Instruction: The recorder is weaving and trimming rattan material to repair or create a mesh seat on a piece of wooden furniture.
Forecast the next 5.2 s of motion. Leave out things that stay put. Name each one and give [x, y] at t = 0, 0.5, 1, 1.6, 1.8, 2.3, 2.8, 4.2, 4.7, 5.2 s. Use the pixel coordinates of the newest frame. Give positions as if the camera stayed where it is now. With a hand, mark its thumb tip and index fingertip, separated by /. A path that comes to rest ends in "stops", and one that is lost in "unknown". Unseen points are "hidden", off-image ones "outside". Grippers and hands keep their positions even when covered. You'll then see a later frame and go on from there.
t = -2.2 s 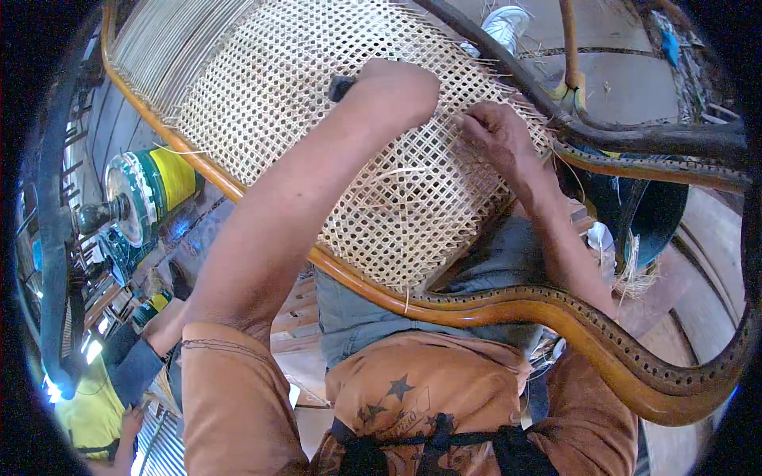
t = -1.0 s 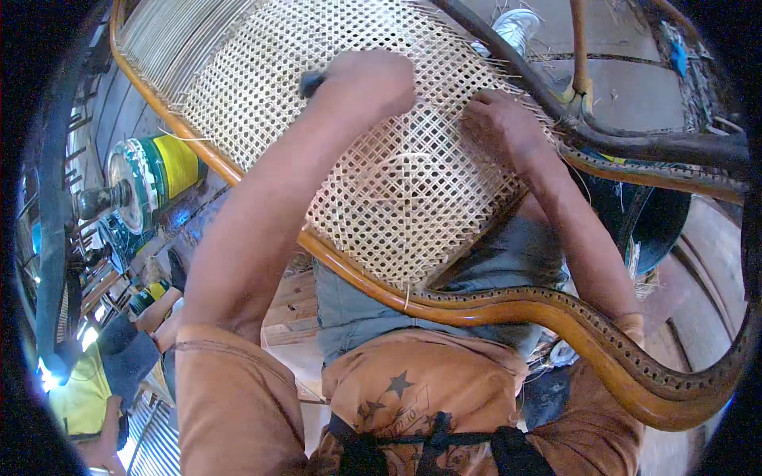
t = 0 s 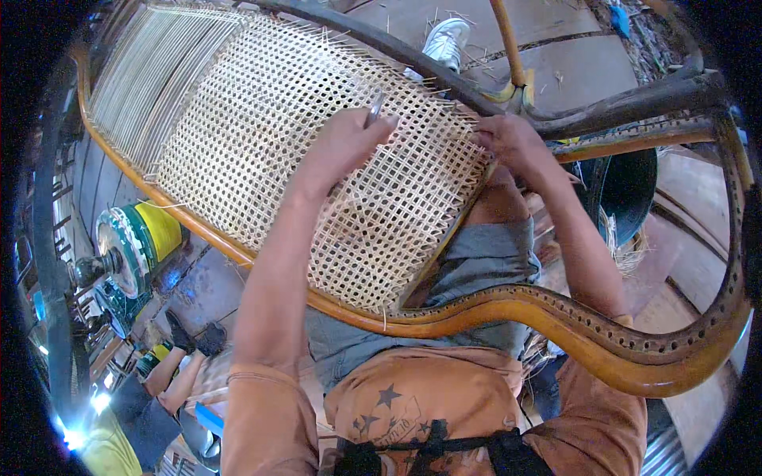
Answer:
small knife with black handle: [373, 114] [346, 133] [166, 203] [232, 173] [262, 162] [353, 138] [304, 156] [175, 201] [354, 348] [335, 259]
left hand: [391, 124]/[379, 145] [337, 149]/[338, 139] [163, 212]/[165, 204] [129, 218]/[128, 211] [111, 233]/[112, 231] [358, 152]/[345, 145] [318, 160]/[293, 169] [192, 195]/[194, 195] [351, 332]/[364, 335] [343, 224]/[352, 241]
right hand: [478, 138]/[486, 139] [516, 138]/[520, 135] [498, 102]/[489, 95] [475, 140]/[473, 131] [448, 139]/[446, 133] [458, 132]/[458, 126] [452, 139]/[450, 131] [498, 149]/[496, 145] [392, 237]/[384, 226] [373, 188]/[372, 194]

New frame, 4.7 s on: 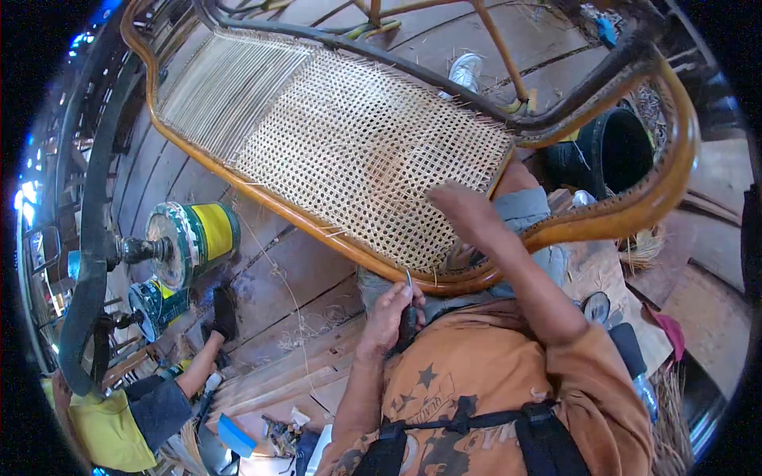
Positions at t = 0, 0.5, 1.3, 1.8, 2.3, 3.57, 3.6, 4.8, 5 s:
small knife with black handle: [410, 307] [394, 229] [358, 205] [369, 183] [360, 185] [362, 185] [359, 187] [352, 194] [354, 195]
left hand: [407, 289]/[418, 296] [401, 199]/[407, 215] [402, 201]/[398, 199] [409, 203]/[411, 193] [404, 197]/[409, 195] [404, 199]/[405, 196] [403, 200]/[404, 196] [396, 205]/[397, 200] [396, 205]/[399, 202]
right hand: [439, 206]/[432, 200] [426, 157]/[424, 166] [438, 199]/[444, 196] [443, 198]/[450, 196] [440, 198]/[450, 202] [430, 202]/[434, 198] [430, 202]/[435, 198] [428, 208]/[431, 204] [430, 209]/[434, 205]

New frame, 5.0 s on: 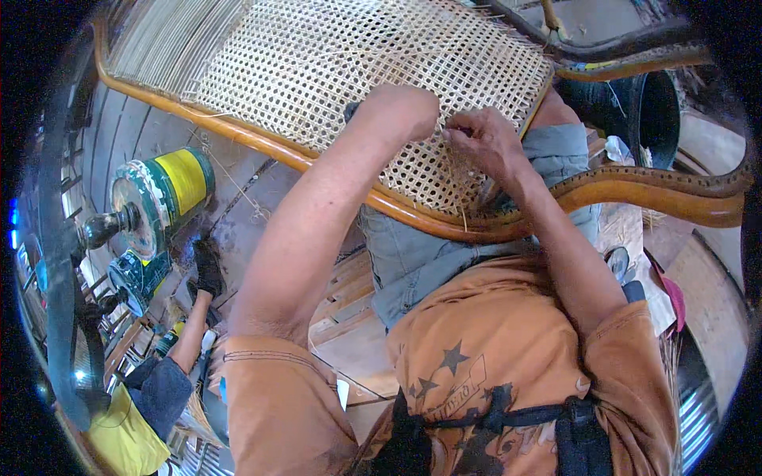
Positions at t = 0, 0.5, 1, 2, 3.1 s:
small knife with black handle: [352, 112] [357, 108] [357, 104] [348, 116] [334, 114]
left hand: [412, 125]/[413, 122] [415, 127]/[417, 122] [420, 126]/[417, 117] [393, 106]/[363, 107] [398, 125]/[397, 121]
right hand: [453, 132]/[456, 127] [450, 124]/[458, 124] [451, 125]/[456, 120] [415, 110]/[420, 113] [439, 128]/[444, 124]

